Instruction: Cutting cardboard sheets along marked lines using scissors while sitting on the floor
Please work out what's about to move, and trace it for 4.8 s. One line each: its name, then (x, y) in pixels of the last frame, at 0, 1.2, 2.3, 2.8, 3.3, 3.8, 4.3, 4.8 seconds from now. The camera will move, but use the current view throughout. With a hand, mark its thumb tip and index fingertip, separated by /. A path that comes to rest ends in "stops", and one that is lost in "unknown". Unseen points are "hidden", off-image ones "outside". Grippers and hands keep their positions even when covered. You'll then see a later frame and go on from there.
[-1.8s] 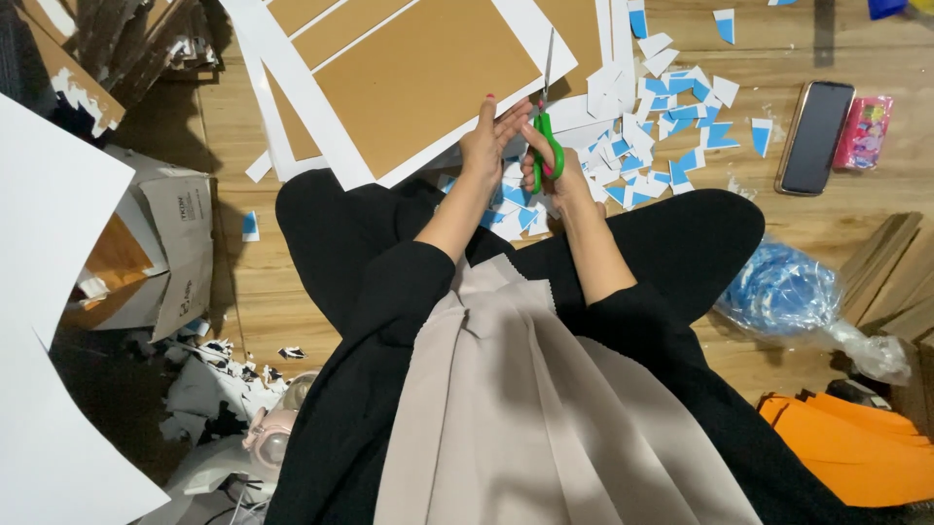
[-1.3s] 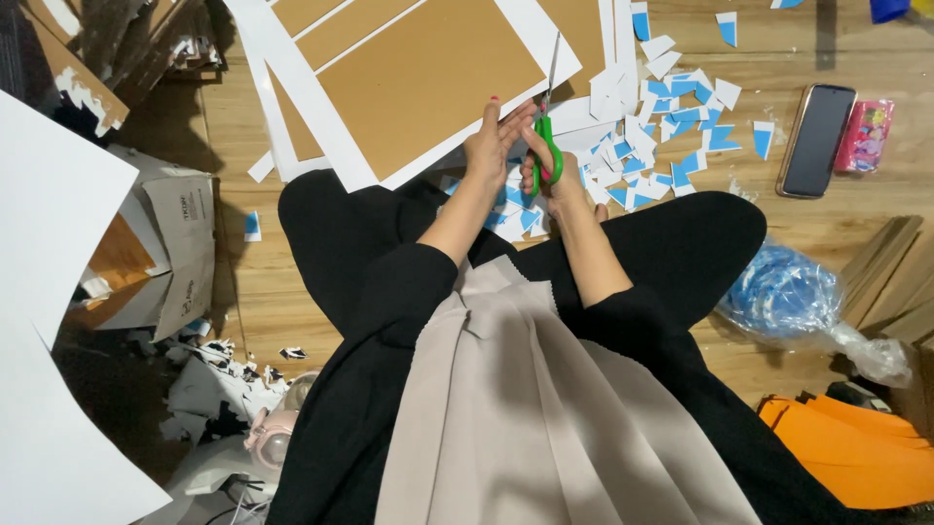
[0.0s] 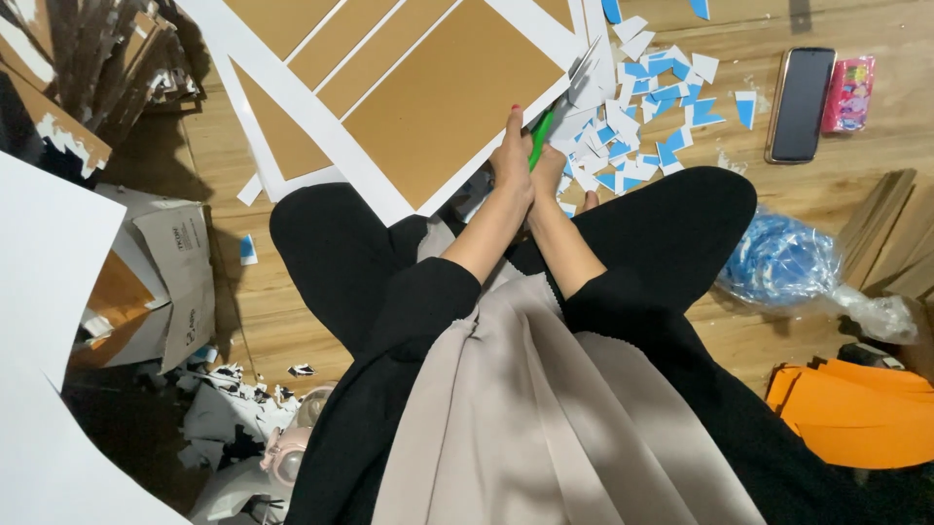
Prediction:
green-handled scissors: (550, 117) (628, 115) (655, 31) (624, 26) (627, 23) (630, 35) (665, 34) (664, 38)
white sheet with brown cardboard panels: (382, 55) (455, 32) (457, 38) (420, 44) (426, 55) (429, 51) (451, 62) (451, 52)
left hand: (520, 88)/(525, 124) (274, 39)/(219, 14) (308, 110)/(275, 100) unknown
right hand: (517, 127)/(521, 142) (591, 142)/(605, 142) (642, 70)/(648, 70) (600, 65)/(607, 69) (608, 66)/(608, 53) (613, 79)/(611, 69) (630, 69)/(640, 61) (639, 83)/(636, 74)

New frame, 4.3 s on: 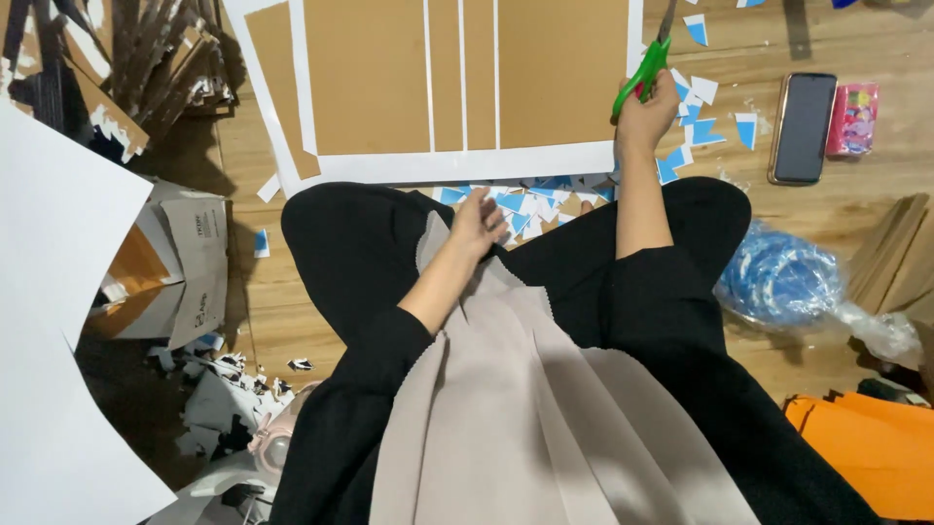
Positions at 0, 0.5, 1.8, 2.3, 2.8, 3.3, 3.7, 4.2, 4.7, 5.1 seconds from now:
green-handled scissors: (657, 52) (659, 58) hidden (588, 42) (652, 65) (631, 58) (640, 83) stops
white sheet with brown cardboard panels: (273, 64) (273, 64) (273, 64) (409, 52) (408, 64) (412, 67) (413, 67) (416, 63) (407, 55) (401, 52)
left hand: (484, 190)/(488, 192) (358, 159)/(358, 155) (304, 4)/outside (316, 125)/(269, 116) (319, 131)/(281, 124) (307, 130)/(270, 133) (300, 128)/(266, 132) (275, 125)/(265, 125) (290, 128)/(263, 131) (324, 129)/(324, 131)
right hand: (627, 85)/(635, 78) (638, 101)/(635, 93) unknown

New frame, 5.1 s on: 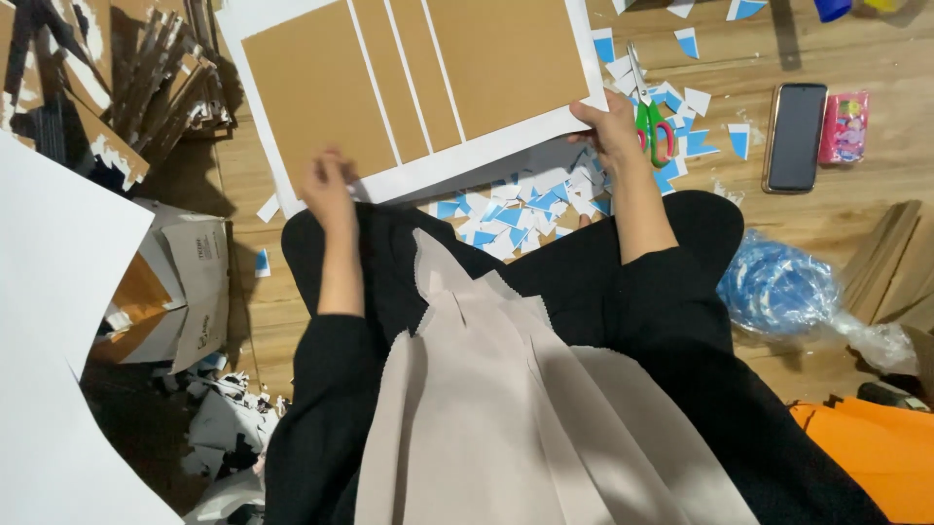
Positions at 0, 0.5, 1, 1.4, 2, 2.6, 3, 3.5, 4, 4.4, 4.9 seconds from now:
green-handled scissors: (647, 108) (647, 108) (647, 108) (647, 108) (647, 108) (647, 108) (647, 108) (646, 105) (642, 106) (626, 104) (552, 142)
white sheet with brown cardboard panels: (409, 80) (413, 71) (431, 91) (439, 60) (387, 85) (376, 90) (366, 64) (367, 53) (363, 69) (362, 99) (362, 98)
left hand: (333, 155)/(332, 156) (281, 190)/(290, 166) (291, 146)/(291, 150) (279, 107)/(268, 98) (210, 111)/(177, 93) unknown
right hand: (575, 103)/(579, 91) (588, 103)/(593, 89) (599, 112)/(610, 102) (604, 100)/(614, 57) (568, 87)/(579, 60) (468, 184)/(473, 175) (442, 164)/(446, 163) (592, 109)/(606, 107) (639, 140)/(656, 128) (602, 129)/(606, 137) (504, 167)/(517, 166)

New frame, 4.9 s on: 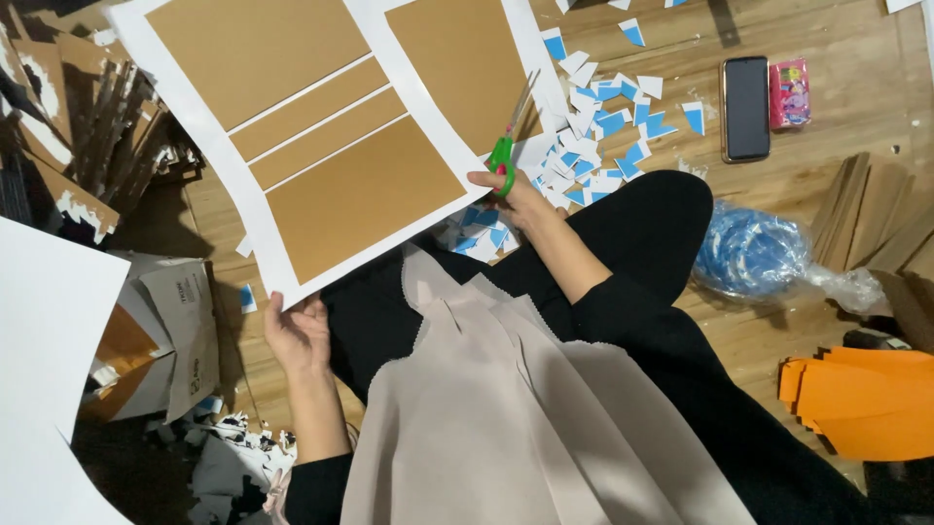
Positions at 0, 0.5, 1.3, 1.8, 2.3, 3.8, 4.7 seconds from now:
green-handled scissors: (505, 143) (481, 123) (469, 205) (474, 187) (475, 183) (474, 183) (478, 176)
white sheet with brown cardboard panels: (318, 125) (313, 121) (322, 130) (330, 135) (331, 134) (334, 131) (345, 128)
left hand: (277, 292)/(288, 289) (426, 191)/(434, 197) (434, 161)/(437, 166) (443, 161)/(452, 165) (447, 158)/(458, 164) (448, 161)/(461, 166) (295, 187)/(274, 195)
right hand: (468, 175)/(480, 172) (451, 156)/(471, 163) (462, 222)/(477, 247) (465, 206)/(479, 231) (469, 201)/(483, 226) (469, 199)/(486, 228) (474, 191)/(490, 219)

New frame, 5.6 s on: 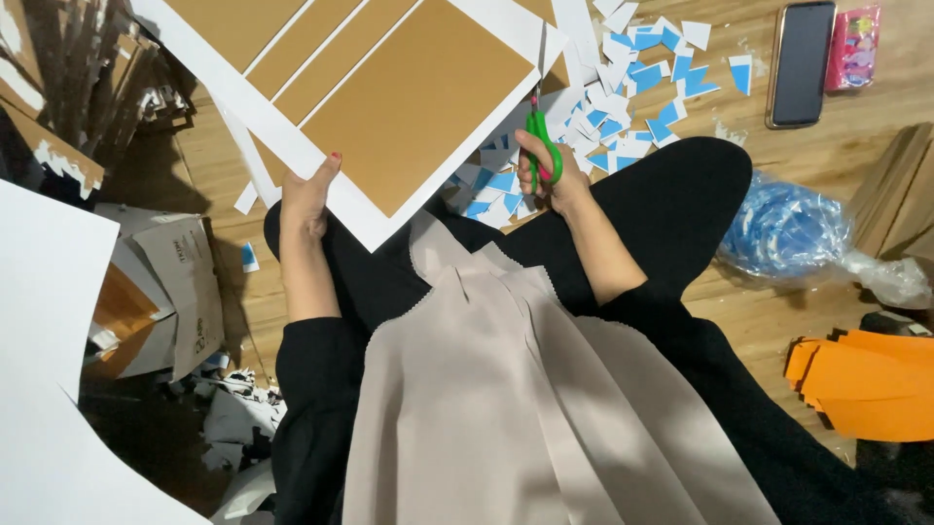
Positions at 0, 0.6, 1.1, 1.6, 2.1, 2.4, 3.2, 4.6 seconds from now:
green-handled scissors: (537, 117) (540, 116) (557, 108) (565, 111) (569, 109) (617, 99) (521, 117) (556, 67)
white sheet with brown cardboard panels: (343, 61) (345, 63) (358, 68) (371, 77) (368, 74) (359, 68) (331, 83) (331, 98)
left hand: (338, 155)/(318, 151) (339, 155)/(321, 154) (374, 172)/(357, 172) (394, 184)/(378, 183) (392, 185)/(376, 184) (341, 191)/(322, 180) (167, 22)/outside (483, 92)/(507, 91)
right hand: (518, 131)/(525, 166) (522, 128)/(527, 166) (536, 122)/(537, 155) (544, 123)/(540, 152) (550, 122)/(544, 149) (600, 87)/(575, 116) (497, 124)/(490, 147) (523, 95)/(522, 104)

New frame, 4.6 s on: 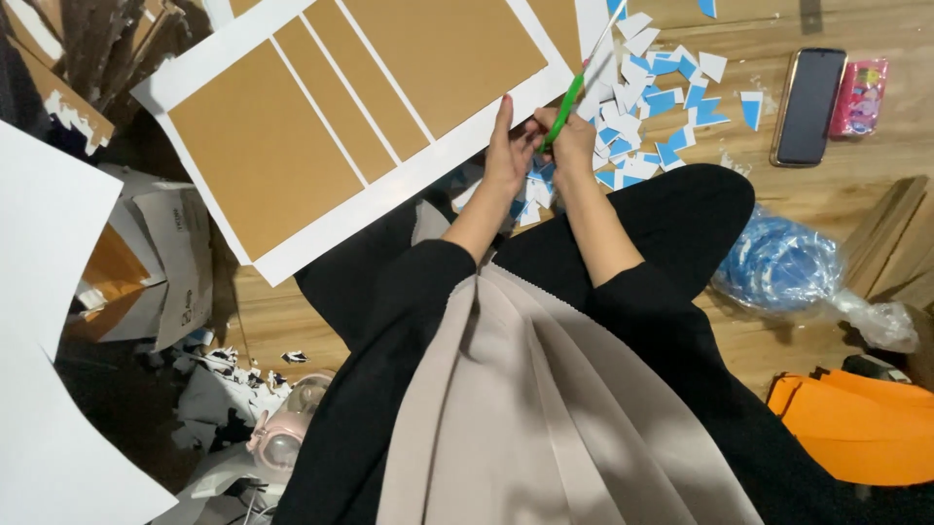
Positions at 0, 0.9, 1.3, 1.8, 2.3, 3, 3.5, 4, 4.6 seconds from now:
green-handled scissors: (575, 88) (556, 157) (557, 147) (558, 144) (558, 142) (556, 133) (554, 130) (552, 120) (552, 115)
right hand: (540, 111)/(538, 120) (538, 165)/(541, 202) (540, 154)/(547, 190) (538, 154)/(547, 189) (541, 153)/(552, 189) (538, 142)/(550, 181) (535, 137)/(546, 176) (533, 129)/(545, 167) (530, 129)/(540, 161)

